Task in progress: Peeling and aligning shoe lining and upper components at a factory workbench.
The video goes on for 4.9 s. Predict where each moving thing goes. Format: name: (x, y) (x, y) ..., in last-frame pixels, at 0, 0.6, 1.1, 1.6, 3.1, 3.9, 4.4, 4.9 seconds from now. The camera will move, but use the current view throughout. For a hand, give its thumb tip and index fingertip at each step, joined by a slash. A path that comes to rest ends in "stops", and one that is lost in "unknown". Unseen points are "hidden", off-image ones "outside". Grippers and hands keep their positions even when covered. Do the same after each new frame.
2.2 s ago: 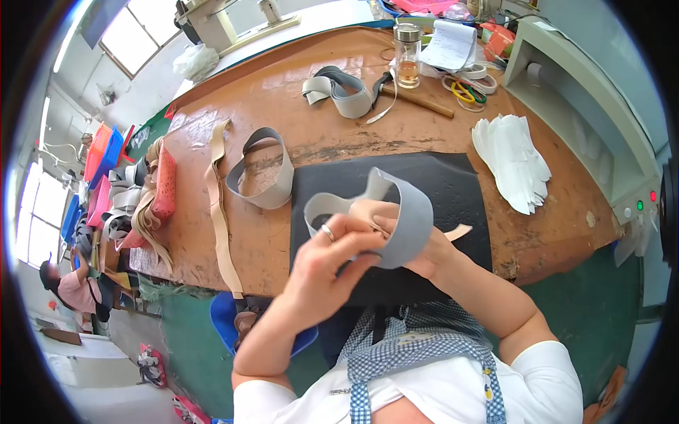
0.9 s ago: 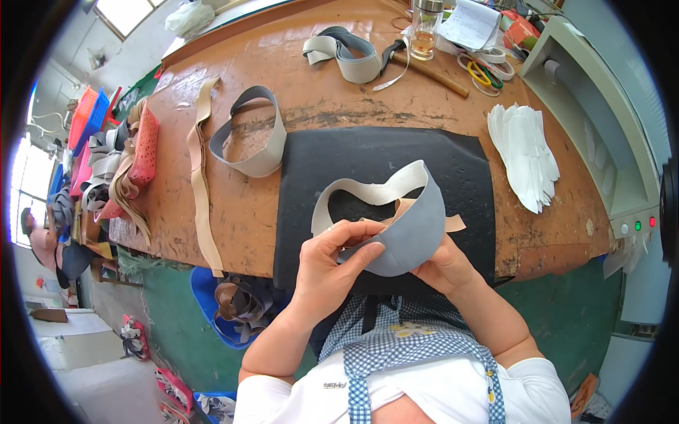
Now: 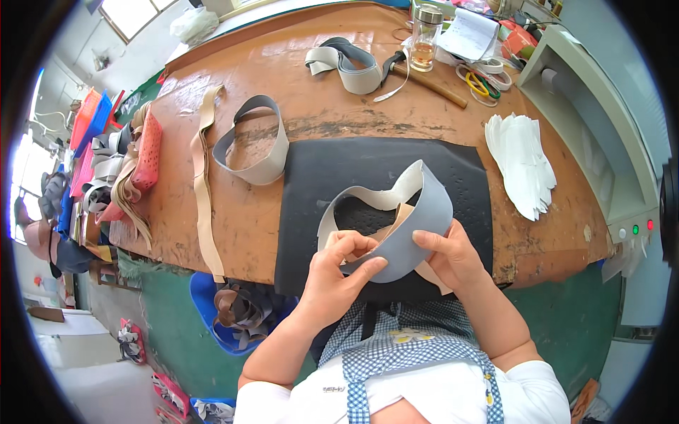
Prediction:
gray-blue shoe upper loop: (414, 231) (414, 230) (402, 247) (403, 247) (390, 260) (392, 258) (387, 269) (385, 265)
tan lining strip: (401, 215) (396, 222) (394, 224) (393, 224) (369, 225) (358, 226) (349, 232) (347, 329)
left hand: (379, 261)/(376, 250) (379, 267)/(375, 253) (376, 275)/(375, 247) (376, 270)/(372, 262) (382, 262)/(382, 252) (383, 269)/(380, 260) (377, 253)/(377, 252) (374, 246)/(374, 241)
right hand: (419, 235)/(408, 215) (395, 251)/(394, 227) (406, 233)/(403, 220) (404, 238)/(400, 216) (390, 235)/(387, 220) (388, 232)/(387, 219) (390, 230)/(388, 220) (395, 225)/(395, 217)

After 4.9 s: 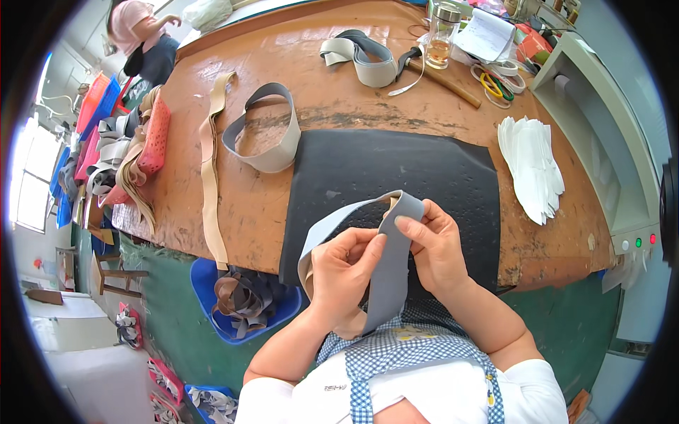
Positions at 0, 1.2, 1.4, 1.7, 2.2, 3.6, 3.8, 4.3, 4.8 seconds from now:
gray-blue shoe upper loop: (392, 260) (328, 102) (291, 187) (339, 176) (374, 204) (347, 234) (342, 228) stops
tan lining strip: (350, 323) (278, 173) (353, 175) (407, 171) (415, 188) (384, 208) (377, 201) stops
left hand: (381, 241)/(381, 235) (309, 236)/(311, 225) (339, 249)/(349, 233) (389, 239)/(386, 209) (345, 226)/(354, 203) (340, 236)/(372, 223) (338, 223)/(374, 200) (345, 234)/(328, 203) (331, 244)/(337, 222)
right hand: (403, 220)/(404, 212) (366, 39)/(360, 34) (384, 208)/(356, 170) (395, 248)/(391, 200) (403, 254)/(408, 240) (402, 302)/(407, 287) (401, 284)/(410, 269) (392, 274)/(399, 259) (388, 263)/(391, 261)

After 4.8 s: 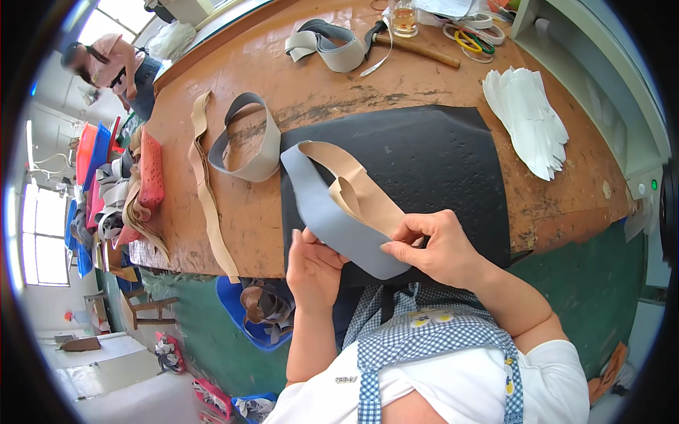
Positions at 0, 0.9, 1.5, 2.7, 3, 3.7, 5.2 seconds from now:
gray-blue shoe upper loop: (334, 223) (337, 216) (337, 217) (397, 214) (390, 228) (387, 224) (377, 213)
tan lining strip: (361, 191) (362, 192) (358, 190) (445, 217) (423, 238) (416, 243) (406, 237)
left hand: (324, 240)/(328, 217) (342, 228)/(340, 221) (346, 227)/(342, 215) (421, 240)/(418, 233) (408, 251)/(407, 248) (408, 246)/(400, 236) (399, 251)/(389, 225)
right hand: (387, 250)/(391, 247) (375, 249)/(378, 248) (369, 239)/(369, 236) (443, 261)/(435, 245) (439, 237)/(425, 211) (428, 226)/(428, 216) (418, 237)/(422, 227)

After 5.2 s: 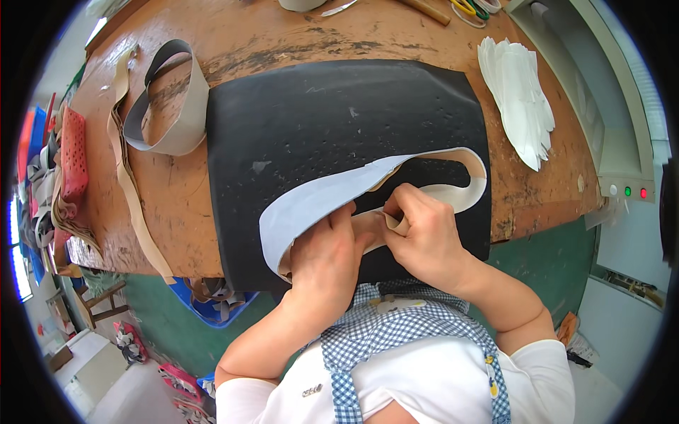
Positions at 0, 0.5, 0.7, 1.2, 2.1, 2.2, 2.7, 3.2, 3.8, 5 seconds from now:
gray-blue shoe upper loop: (334, 193) (343, 201) (344, 198) (346, 205) (349, 200) (354, 208) (355, 206) (364, 207) (383, 204) (395, 188)
tan lining strip: (371, 225) (384, 226) (384, 225) (388, 228) (399, 219) (399, 221) (406, 218) (412, 211) (434, 202) (447, 196)
left hand: (361, 240)/(350, 209) (353, 264)/(363, 225) (356, 267)/(362, 229) (358, 268)/(360, 235) (361, 268)/(382, 222) (359, 270)/(382, 224) (370, 265)/(377, 225) (370, 262)/(377, 226) (366, 245)/(398, 212) (413, 230)/(424, 198)
right hand: (387, 226)/(393, 214) (400, 215)/(402, 197) (396, 218)/(395, 200) (403, 213)/(397, 202) (416, 210)/(422, 204) (417, 208)/(422, 204) (423, 206)/(428, 198) (433, 200)/(436, 196) (462, 195)/(463, 195) (469, 187)/(472, 191)

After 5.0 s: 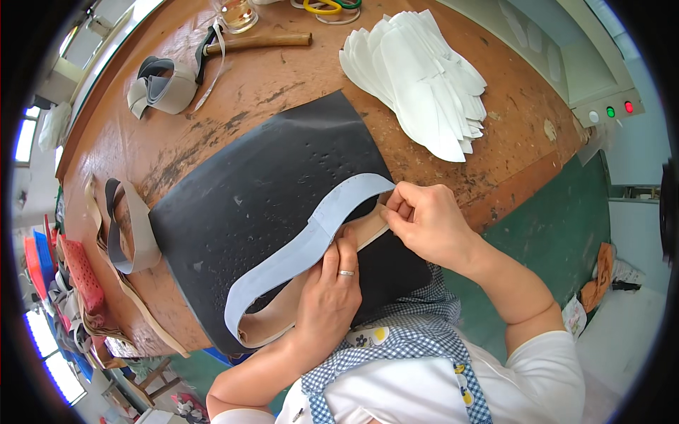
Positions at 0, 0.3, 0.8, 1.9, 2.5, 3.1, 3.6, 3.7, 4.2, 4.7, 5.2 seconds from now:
gray-blue shoe upper loop: (308, 244) (306, 239) (304, 236) (269, 192) (329, 198) (336, 200) (351, 186) (353, 187) (352, 187) (349, 188) (347, 190)
tan lining strip: (366, 229) (359, 227) (360, 229) (253, 275) (266, 269) (269, 269) (274, 265) (272, 266) (269, 266) (267, 268) (263, 268)
left hand: (343, 273)/(342, 240) (352, 268)/(367, 220) (350, 268)/(368, 223) (293, 305)/(290, 270) (318, 304)/(316, 276) (321, 307)/(322, 278) (316, 296)/(321, 275) (314, 295)/(317, 275) (315, 288)/(314, 270) (312, 281)/(317, 270) (319, 270)/(313, 280)
right hand: (387, 210)/(396, 212) (389, 211)/(397, 213) (397, 197)/(416, 194) (360, 253)/(352, 236) (351, 266)/(335, 252) (341, 250)/(339, 251) (343, 271)/(334, 259) (340, 273)/(331, 261) (337, 263)/(332, 256) (350, 268)/(340, 253) (356, 279)/(338, 260)

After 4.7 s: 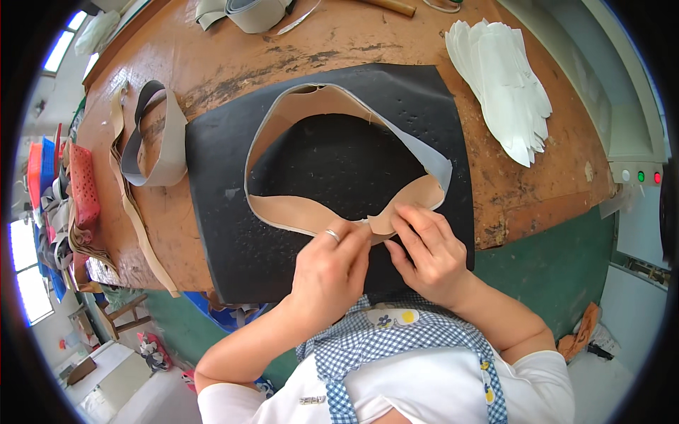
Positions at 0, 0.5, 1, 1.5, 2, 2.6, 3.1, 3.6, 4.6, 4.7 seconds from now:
gray-blue shoe upper loop: (426, 156) (418, 158) (417, 159) (417, 158) (422, 153) (423, 147) (419, 138) (374, 104) (311, 124) (317, 133)
tan lining strip: (313, 215) (305, 215) (306, 217) (309, 218) (314, 218) (311, 207) (305, 200) (282, 217) (339, 270) (349, 264)
left hand: (363, 240)/(369, 230) (368, 232)/(359, 241) (366, 240)/(357, 245) (366, 241)/(356, 245) (341, 263)/(347, 232) (333, 257)/(354, 226) (335, 263)/(360, 226) (355, 245)/(359, 216) (247, 186)/(239, 174) (258, 181)/(247, 158)
right hand: (400, 238)/(399, 218) (399, 252)/(391, 226) (387, 258)/(382, 226) (385, 262)/(379, 227) (383, 264)/(369, 224) (404, 254)/(378, 233) (402, 240)/(379, 224) (374, 220)/(375, 199) (368, 184)/(348, 115) (374, 181)/(361, 122)

